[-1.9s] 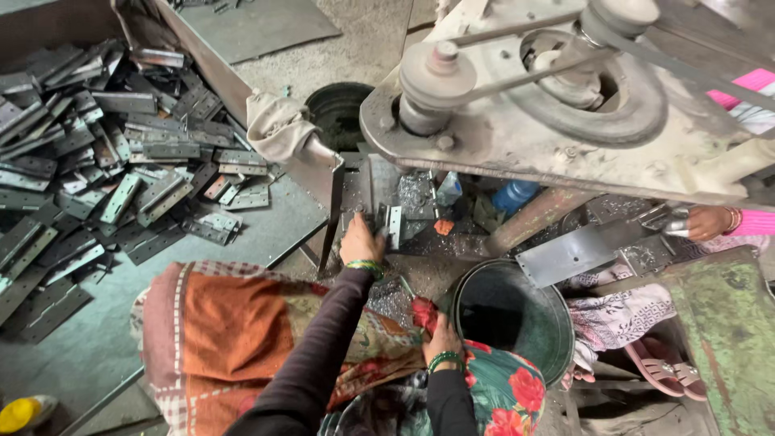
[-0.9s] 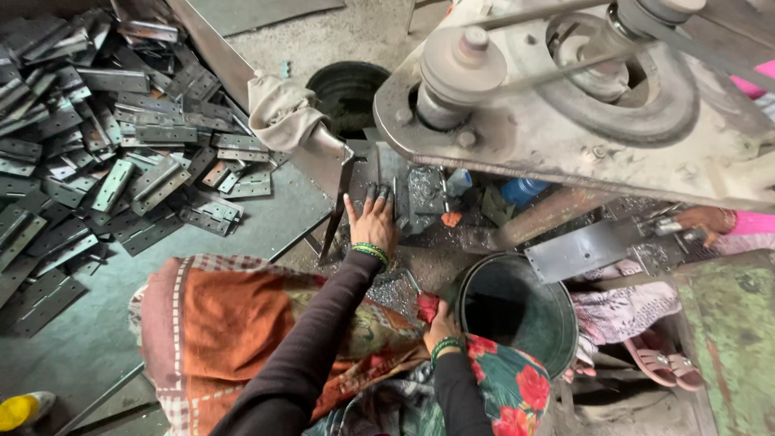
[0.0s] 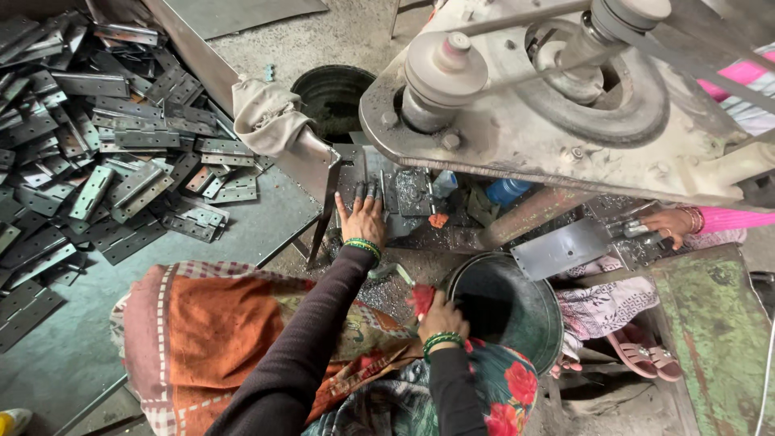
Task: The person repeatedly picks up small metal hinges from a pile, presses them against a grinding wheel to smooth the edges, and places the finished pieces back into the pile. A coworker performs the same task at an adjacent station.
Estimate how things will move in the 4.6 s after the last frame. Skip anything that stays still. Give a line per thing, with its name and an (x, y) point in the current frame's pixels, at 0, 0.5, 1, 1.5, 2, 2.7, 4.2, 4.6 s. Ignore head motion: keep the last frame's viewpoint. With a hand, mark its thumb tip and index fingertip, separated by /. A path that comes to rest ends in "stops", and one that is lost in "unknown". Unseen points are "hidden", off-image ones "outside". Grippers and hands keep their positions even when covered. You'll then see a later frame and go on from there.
steel hinge: (380, 196) (379, 185) (373, 177) (372, 173) (382, 235) (397, 203) (377, 206) (377, 204)
crank handle wrapped in red cloth: (423, 299) (422, 293) (422, 298) (416, 311) (411, 304) (407, 303) (419, 289) (416, 301)
left hand: (375, 215)/(376, 195) (372, 201)/(378, 184) (372, 194)/(376, 173) (374, 188)/(375, 169) (372, 258)/(369, 231) (385, 237)/(385, 221) (368, 229)/(371, 204) (371, 230)/(372, 210)

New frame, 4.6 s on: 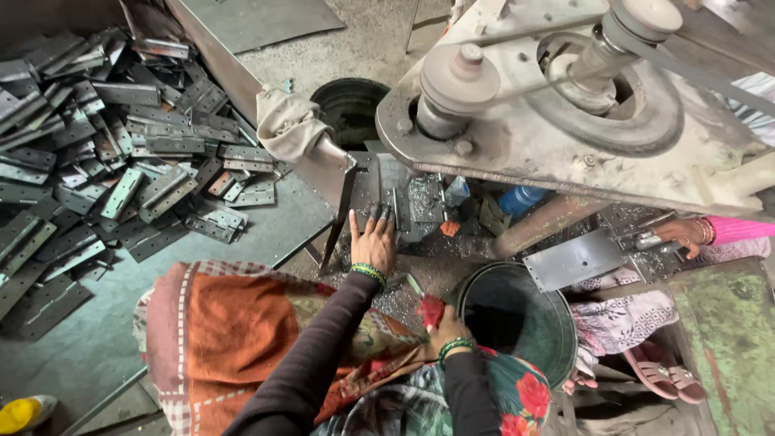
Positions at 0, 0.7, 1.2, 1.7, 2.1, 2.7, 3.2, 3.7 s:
steel hinge: (394, 211) (391, 210) (390, 205) (391, 202) (389, 199) (384, 191) (380, 184) hidden
left hand: (388, 237)/(388, 217) (386, 231)/(387, 212) (384, 241)/(387, 213) (392, 226)/(387, 204) (385, 223)/(385, 199) (377, 217)/(381, 201) (400, 217)/(383, 190) (286, 231)/(269, 212)

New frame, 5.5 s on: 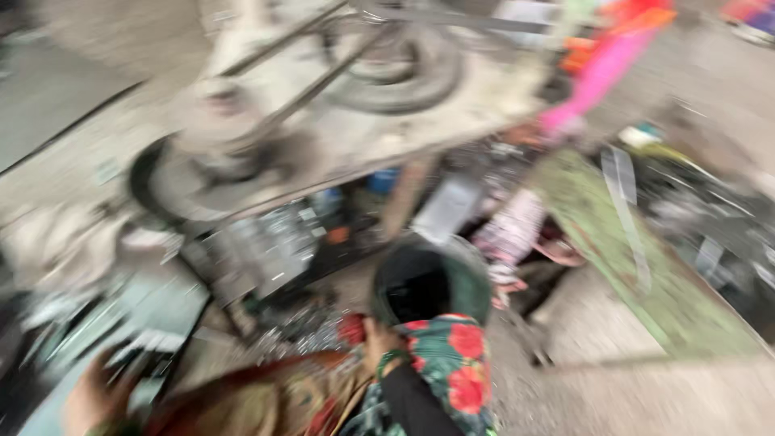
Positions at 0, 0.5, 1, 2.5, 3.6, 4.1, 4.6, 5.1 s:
steel hinge: (136, 363) (182, 324) (230, 283) (270, 271) (273, 267) stops

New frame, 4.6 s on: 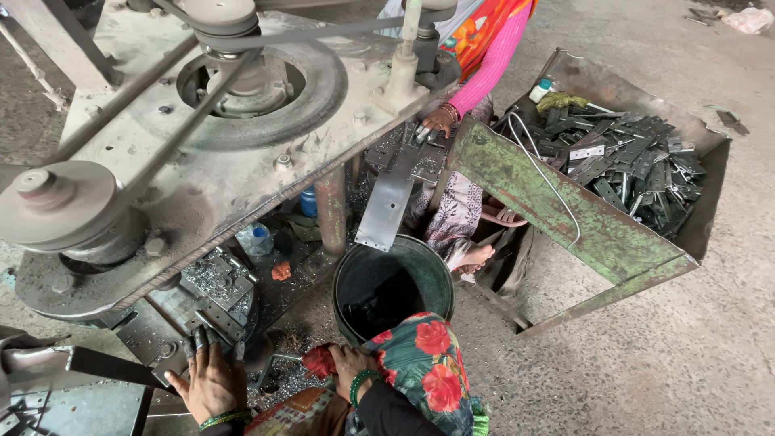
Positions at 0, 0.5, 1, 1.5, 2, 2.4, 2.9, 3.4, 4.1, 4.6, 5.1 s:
steel hinge: (218, 322) (218, 321) (219, 322) (219, 324) (222, 322) (215, 312) (215, 315) (207, 299) (192, 295) (189, 297) (183, 294)
crank handle wrapped in red cloth: (318, 361) (318, 361) (319, 362) (319, 361) (307, 348) (323, 354) (329, 353) stops
left hand: (238, 365)/(212, 340) (232, 364)/(214, 339) (233, 368)/(214, 337) (231, 361)/(216, 338) (240, 346)/(211, 327) (238, 325)/(205, 309) (236, 325)/(200, 314) (213, 327)/(203, 303) (195, 310)/(185, 291) (196, 315)/(189, 294) (187, 304)/(173, 279)
right hand: (338, 378)/(336, 350) (344, 382)/(337, 351) (343, 382)/(336, 349) (340, 379)/(336, 350) (322, 366)/(328, 338) (337, 366)/(333, 336) (342, 359)/(338, 335) (339, 363)/(337, 333) (346, 360)/(341, 334) (346, 367)/(342, 340) (346, 357)/(341, 330)

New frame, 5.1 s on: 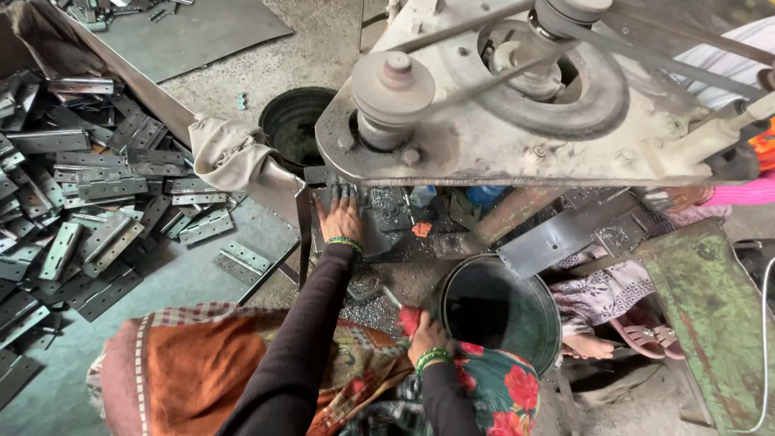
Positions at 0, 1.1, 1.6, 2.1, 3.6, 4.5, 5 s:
steel hinge: (352, 195) (345, 187) (361, 228) (356, 222) (353, 199) hidden hidden
left hand: (350, 204)/(353, 179) (354, 216)/(346, 201) (358, 246)/(355, 219) (352, 232)/(351, 211) (347, 219)/(354, 193) (290, 255)/(303, 229) (284, 236)/(280, 212)
right hand: (416, 333)/(428, 309) (398, 327)/(415, 303) (406, 324)/(423, 301) (411, 332)/(422, 306) (414, 328)/(428, 304) (401, 338)/(414, 317) (398, 339)/(412, 317)

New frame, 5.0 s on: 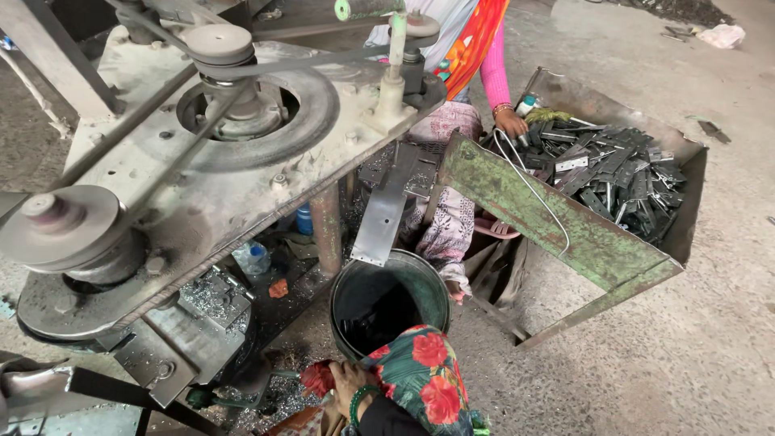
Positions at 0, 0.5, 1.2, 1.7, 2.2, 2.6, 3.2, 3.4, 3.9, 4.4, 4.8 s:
steel hinge: hidden hidden hidden hidden (191, 357) (207, 348) (180, 348) (186, 345) (176, 343) (180, 339) (172, 343)
crank handle wrapped in red cloth: (317, 378) (320, 378) (317, 378) (318, 378) (313, 380) (318, 377) (322, 366) (321, 362) (330, 366) (324, 365) (320, 357)
left hand: (135, 411)/(112, 390) (143, 404)/(118, 391) (147, 405)/(116, 400) (167, 386)/(135, 386) (192, 359)/(157, 362) (234, 377)/(193, 353) (237, 345)/(197, 334) (233, 350)/(203, 334) (226, 350)/(201, 331) (215, 343)/(199, 328) (215, 345)/(198, 326)
right hand: (334, 393)/(332, 363) (336, 394)/(334, 365) (335, 395)/(333, 366) (334, 395)/(334, 367) (331, 403)/(327, 363) (339, 401)/(333, 358) (328, 382)/(328, 345) (331, 377)/(334, 345) (345, 379)/(335, 347) (345, 374)/(336, 351) (342, 372)/(336, 345)

